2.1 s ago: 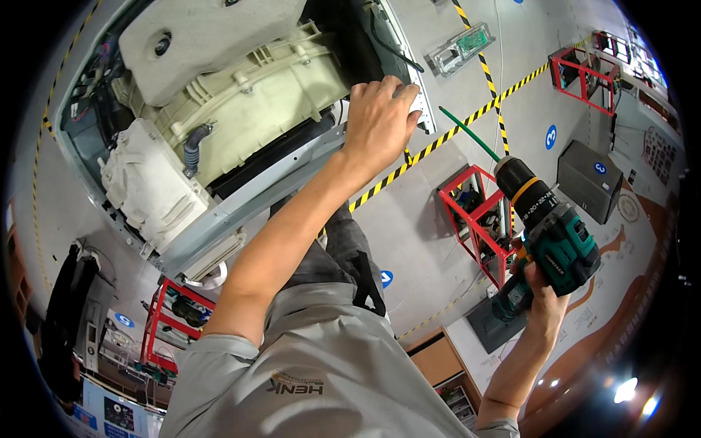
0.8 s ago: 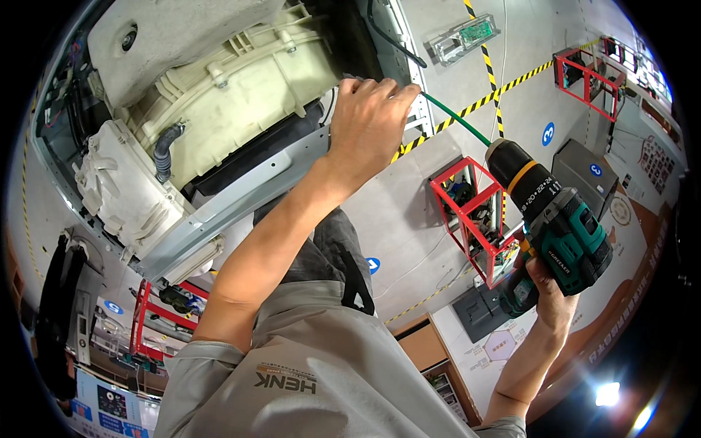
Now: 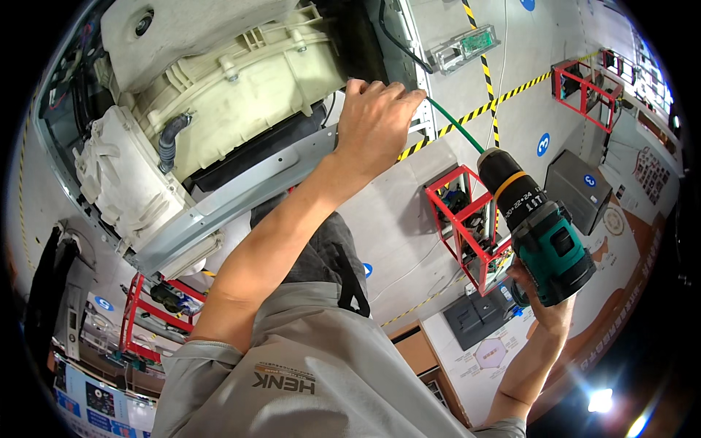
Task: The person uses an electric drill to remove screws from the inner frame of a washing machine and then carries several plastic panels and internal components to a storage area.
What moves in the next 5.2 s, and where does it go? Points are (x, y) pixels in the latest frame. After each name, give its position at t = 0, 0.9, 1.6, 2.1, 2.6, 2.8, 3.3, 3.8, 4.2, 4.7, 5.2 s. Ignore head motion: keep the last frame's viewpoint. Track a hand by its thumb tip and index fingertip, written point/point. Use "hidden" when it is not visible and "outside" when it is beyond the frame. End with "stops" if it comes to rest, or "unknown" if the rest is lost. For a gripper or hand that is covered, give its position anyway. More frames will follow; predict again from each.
teal and black cordless drill with long green bit: (540, 232) (572, 192) (578, 179) (577, 175) (577, 173) (577, 173) (559, 194) (588, 307) (262, 366) (122, 335) (125, 347)
left hand: (408, 108)/(420, 97) (400, 107)/(381, 109) (400, 106)/(376, 113) (399, 107)/(375, 114) (399, 107)/(376, 114) (400, 107)/(377, 114) (402, 109)/(379, 115) (386, 133)/(369, 121) (191, 257)/(166, 253) (191, 247)/(164, 239) (190, 251)/(161, 245)
right hand: (507, 276)/(519, 249) (537, 247)/(555, 200) (548, 227)/(560, 199) (550, 223)/(560, 193) (547, 221)/(558, 189) (549, 222)/(560, 193) (547, 236)/(554, 200) (558, 329)/(575, 302) (304, 383)/(269, 382) (184, 384)/(130, 356) (164, 375)/(119, 346)

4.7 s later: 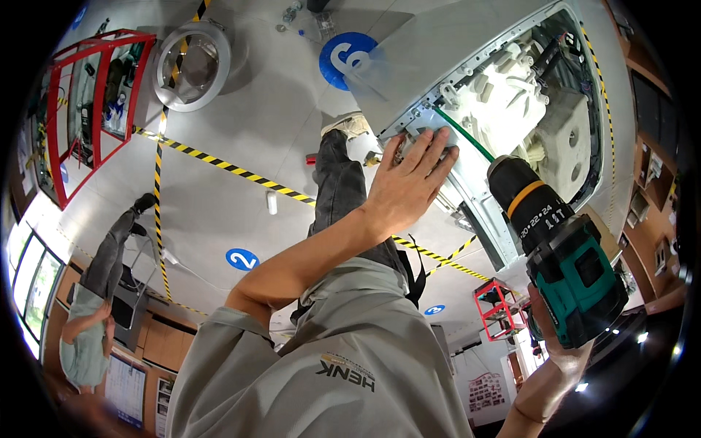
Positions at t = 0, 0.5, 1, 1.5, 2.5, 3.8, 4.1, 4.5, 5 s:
teal and black cordless drill with long green bit: (562, 252) (561, 258) (568, 258) (568, 261) (481, 296) (587, 201) (587, 206) (586, 204) (551, 242)
right hand: (535, 306)/(561, 267) (541, 292)/(564, 253) (542, 296)/(566, 251) (541, 307)/(567, 259) (521, 298)/(516, 253) (573, 276)/(600, 224) (569, 273)/(591, 223) (568, 272)/(589, 226) (563, 272)/(583, 229)

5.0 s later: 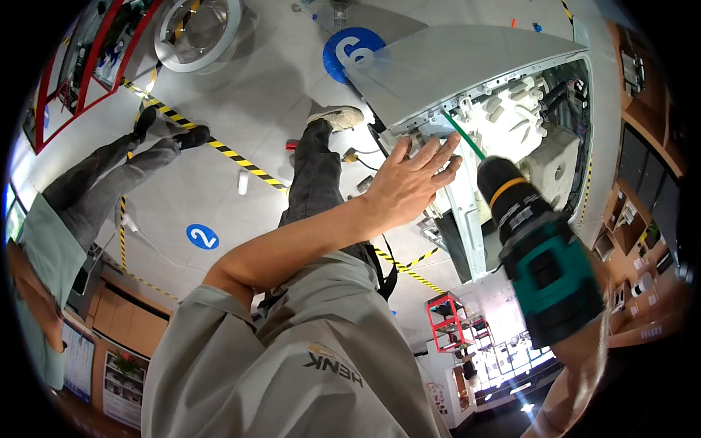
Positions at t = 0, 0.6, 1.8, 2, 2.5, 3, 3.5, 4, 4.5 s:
teal and black cordless drill with long green bit: (539, 254) (559, 226) (565, 301) (532, 282) (537, 264) (537, 258) (555, 254) (549, 250) (582, 225)
left hand: (432, 186)/(453, 163) (430, 186)/(454, 162) (431, 175)/(446, 152) (424, 149)/(414, 106) (429, 126)/(418, 98) (428, 125)/(419, 100) (429, 121)/(419, 101) stops
right hand: (548, 282)/(569, 247) (542, 274)/(559, 245) (525, 324)/(544, 305) (498, 313)/(520, 292) (501, 298)/(522, 275) (504, 292)/(526, 263) (519, 282)/(536, 255) (517, 282)/(532, 257) (549, 260)/(560, 226)

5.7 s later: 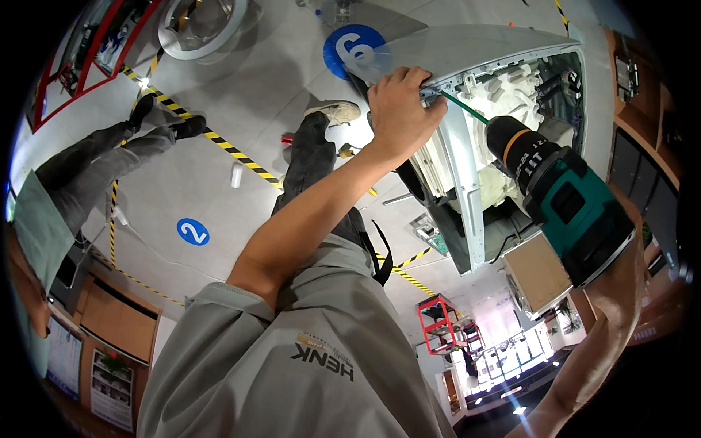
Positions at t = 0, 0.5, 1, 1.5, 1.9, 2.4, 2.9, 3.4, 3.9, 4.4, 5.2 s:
teal and black cordless drill with long green bit: (562, 194) (573, 184) (563, 185) (531, 216) (544, 222) (480, 386) (294, 360) (227, 318) (195, 297) (198, 286) (216, 313)
left hand: (439, 103)/(428, 79) (441, 110)/(419, 77) (440, 111)/(419, 77) (440, 111)/(418, 78) (437, 110)/(415, 77) (420, 64)/(401, 57) (462, 259)/(484, 258) (474, 221)/(503, 218) (482, 210)/(507, 218) (480, 224)/(500, 225) (310, 352)/(313, 351)
right hand: (572, 258)/(608, 195) (571, 240)/(598, 193) (563, 241)/(588, 198) (543, 238)/(553, 175) (560, 250)/(579, 188) (457, 391)/(476, 386) (282, 356)/(289, 355) (220, 317)/(221, 315) (190, 295)/(192, 293) (197, 287)/(194, 284) (214, 316)/(213, 314)

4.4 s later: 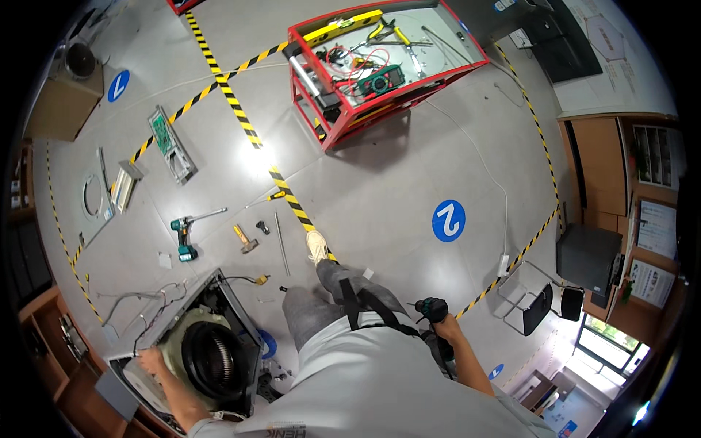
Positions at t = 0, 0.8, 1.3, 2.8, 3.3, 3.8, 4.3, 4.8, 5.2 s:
teal and black cordless drill with long green bit: (435, 314) (461, 258) (491, 225) (372, 171) (220, 266) (128, 333) (102, 345) (100, 342) (107, 357)
small silver screw: hidden hidden hidden hidden hidden (158, 370) (136, 368) (136, 358) (139, 355)
left hand: (152, 344)/(138, 348) (377, 77)/(369, 75) (393, 74)/(388, 70) (326, 319)/(323, 318) (231, 370)/(229, 368) (161, 374)/(156, 370) (138, 370)/(135, 367) (138, 360)/(135, 356) (141, 358)/(137, 353)
right hand: (432, 324)/(435, 321) (460, 272)/(459, 272) (494, 233)/(492, 234) (406, 197)/(379, 187) (264, 290)/(240, 282) (159, 361)/(154, 333) (127, 370)/(127, 347) (124, 368)/(121, 336) (130, 372)/(123, 354)

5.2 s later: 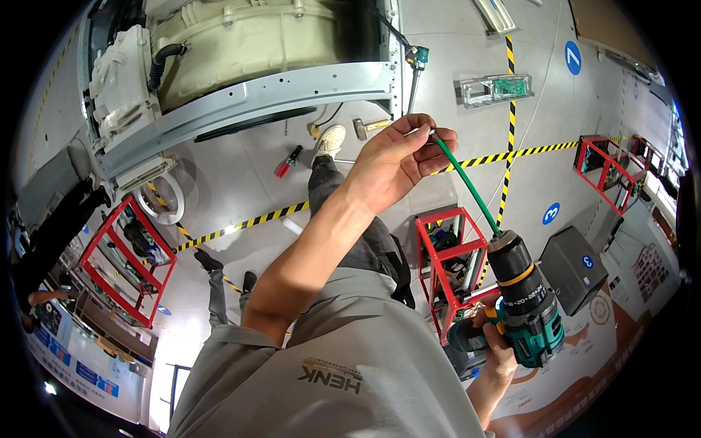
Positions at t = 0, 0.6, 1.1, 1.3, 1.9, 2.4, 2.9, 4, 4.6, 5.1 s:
teal and black cordless drill with long green bit: (527, 311) (545, 255) (551, 238) (552, 236) (582, 200) (585, 146) (582, 147) (565, 195) (557, 186) (564, 178)
small silver screw: (432, 132) (412, 92) (400, 85) (397, 85) (398, 81) (387, 81) (381, 80) (394, 79) stops
left hand: (421, 126)/(434, 124) (411, 104)/(424, 91) (406, 101)/(416, 86) (406, 99)/(410, 88) (410, 117)/(420, 108) (370, 133)/(373, 90) (363, 136)/(374, 93) (373, 134)/(399, 93) stops
right hand: (487, 324)/(501, 294) (500, 276)/(525, 239) (506, 259)/(527, 219) (508, 258)/(526, 219) (567, 254)/(589, 205) (576, 220)/(575, 180) (567, 217)/(578, 165) (541, 245)/(556, 211) (534, 237)/(547, 204) (548, 236)/(561, 197)

